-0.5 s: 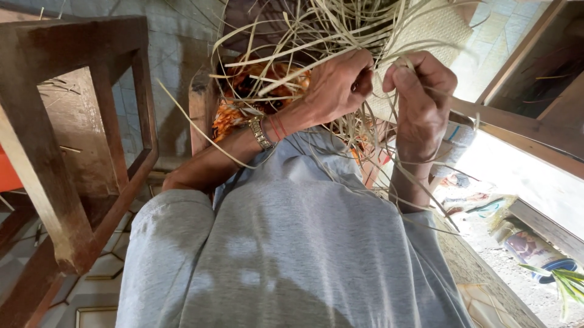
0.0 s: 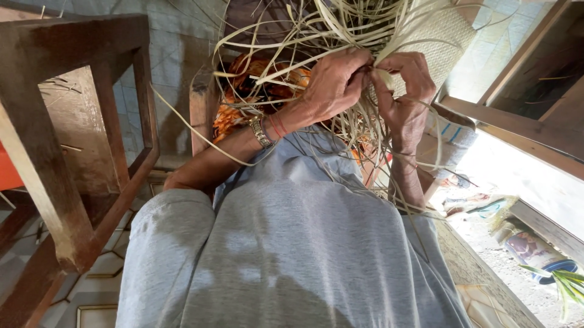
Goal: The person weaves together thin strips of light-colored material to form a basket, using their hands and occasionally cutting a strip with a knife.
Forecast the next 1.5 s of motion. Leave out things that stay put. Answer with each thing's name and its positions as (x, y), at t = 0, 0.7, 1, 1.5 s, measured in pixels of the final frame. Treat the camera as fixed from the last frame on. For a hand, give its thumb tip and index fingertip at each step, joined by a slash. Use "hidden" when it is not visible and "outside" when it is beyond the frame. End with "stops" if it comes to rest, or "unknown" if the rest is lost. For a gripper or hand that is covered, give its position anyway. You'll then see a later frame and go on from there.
right hand: (378, 67)/(380, 65) (387, 82)/(385, 85) (383, 79)/(380, 86) (411, 63)/(408, 72)

